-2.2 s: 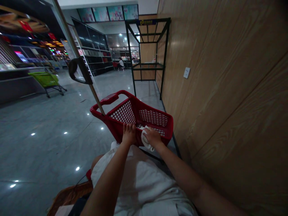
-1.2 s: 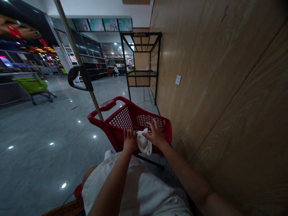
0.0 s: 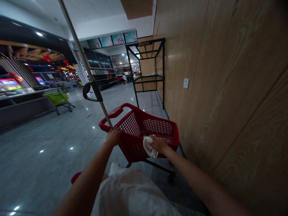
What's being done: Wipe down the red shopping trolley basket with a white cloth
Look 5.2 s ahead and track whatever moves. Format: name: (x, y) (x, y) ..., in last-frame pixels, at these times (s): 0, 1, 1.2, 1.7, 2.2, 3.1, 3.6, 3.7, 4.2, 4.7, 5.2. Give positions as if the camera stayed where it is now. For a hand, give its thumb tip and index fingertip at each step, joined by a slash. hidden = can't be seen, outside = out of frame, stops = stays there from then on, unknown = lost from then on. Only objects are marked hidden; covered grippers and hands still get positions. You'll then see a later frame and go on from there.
red shopping trolley: (142, 133) (133, 127) (134, 125) (144, 124) (146, 121) (143, 122) (144, 123) (143, 123) (144, 121) stops
white cloth: (149, 146) (128, 138) (141, 134) (159, 135) (169, 136) (159, 136) (149, 141) (147, 142) (153, 134) (156, 132) (158, 134)
left hand: (120, 139)/(125, 131) (122, 127)/(123, 129) (125, 125)/(126, 128) (146, 124)/(145, 128) (149, 123)/(147, 127) (146, 131)/(145, 135) (150, 146)/(148, 138) (148, 146)/(147, 138) (147, 141)/(147, 134) (148, 140)/(149, 138) (150, 141)/(148, 141)
right hand: (149, 144)/(150, 136) (125, 135)/(124, 130) (139, 132)/(139, 130) (156, 130)/(154, 127) (167, 130)/(165, 129) (161, 139)/(157, 136) (149, 145)/(145, 142) (148, 145)/(145, 142) (153, 139)/(150, 136) (157, 137)/(154, 133) (158, 137)/(157, 132)

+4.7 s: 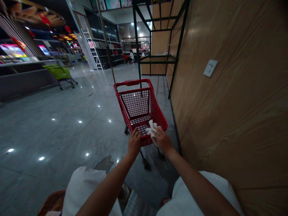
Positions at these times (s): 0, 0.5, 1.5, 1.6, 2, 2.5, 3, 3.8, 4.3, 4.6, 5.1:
red shopping trolley: (140, 113) (140, 113) (143, 110) (144, 109) (148, 108) stops
white cloth: (153, 130) (155, 132) (150, 133) (148, 132) (149, 131) (160, 125) (146, 129) (149, 127) (158, 126) (145, 127) (162, 124)
left hand: (142, 138)/(144, 135) (144, 139)/(142, 138) (141, 131)/(141, 131) (139, 129)/(139, 129) (144, 127)/(144, 127) (145, 129)/(144, 128) (142, 129)/(143, 129) (142, 129)/(143, 128) (142, 129)/(145, 127) (142, 129)/(143, 126) (143, 130)/(145, 129)
right hand: (153, 136)/(150, 131) (154, 136)/(155, 130) (149, 132)/(148, 128) (148, 131)/(147, 126) (146, 129)/(147, 124) (160, 126)/(159, 122) (145, 130)/(143, 127) (148, 130)/(146, 126) (158, 129)/(155, 124) (144, 130)/(142, 125) (165, 129)/(161, 123)

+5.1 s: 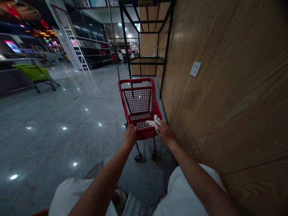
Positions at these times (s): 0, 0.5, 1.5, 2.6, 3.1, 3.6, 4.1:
white cloth: (155, 124) (150, 126) (151, 133) (149, 129) (153, 128) (144, 127) (142, 127)
left hand: (136, 131)/(138, 130) (137, 131)/(138, 130) (137, 134)/(137, 133) (145, 135)/(144, 133) (136, 134)/(137, 133) (139, 134)/(139, 132) (140, 133)/(141, 131)
right hand: (159, 128)/(155, 123) (148, 132)/(144, 127) (150, 132)/(150, 126) (145, 136)/(145, 127) (153, 131)/(151, 128) (145, 133)/(139, 129) (143, 134)/(138, 129)

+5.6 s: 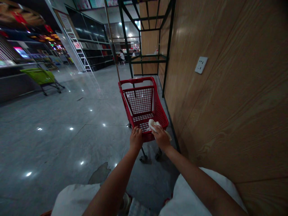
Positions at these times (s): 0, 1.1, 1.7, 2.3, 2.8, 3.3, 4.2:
white cloth: (154, 126) (148, 128) (145, 128) (147, 129) (154, 136) (146, 131) (145, 130)
right hand: (154, 133)/(149, 129) (151, 134)/(146, 132) (146, 138)/(141, 134) (151, 136)/(147, 129) (153, 133)/(151, 131) (146, 136)/(143, 133) (146, 138)/(140, 133)

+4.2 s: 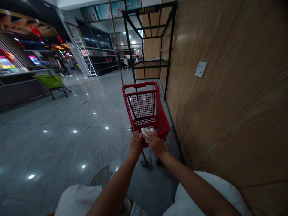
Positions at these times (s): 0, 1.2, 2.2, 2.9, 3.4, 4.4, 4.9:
white cloth: (147, 132) (162, 127) (154, 130) (157, 128) (159, 126) (162, 126) (154, 130)
right hand: (148, 140)/(142, 135) (163, 133)/(157, 128) (154, 137)/(148, 134) (157, 135)/(151, 131) (162, 133)/(156, 129) (163, 133)/(156, 128) (157, 136)/(152, 132)

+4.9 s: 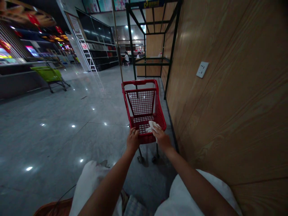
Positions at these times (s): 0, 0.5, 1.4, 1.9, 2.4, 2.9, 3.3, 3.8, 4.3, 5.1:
red shopping trolley: (143, 113) (145, 112) (146, 112) (146, 113) (145, 114) (145, 114) (145, 114) (140, 119) (142, 119) (142, 120)
white cloth: (153, 127) (143, 130) (147, 130) (148, 130) (158, 129) (147, 132) (159, 130) (137, 139) (144, 126) (142, 125)
left hand: (139, 135)/(140, 134) (143, 136)/(145, 131) (145, 137)/(146, 134) (144, 136)/(145, 133) (142, 138)/(142, 136) (142, 139)/(143, 137) (140, 140)/(140, 138) (116, 141)/(117, 135) (144, 143)/(142, 136) (137, 142)/(135, 141)
right hand: (155, 133)/(150, 129) (144, 141)/(139, 136) (149, 139)/(144, 133) (150, 139)/(145, 133) (159, 134)/(154, 130) (151, 140)/(144, 136) (163, 136)/(156, 132) (141, 148)/(134, 146) (147, 134)/(141, 131) (146, 133)/(138, 129)

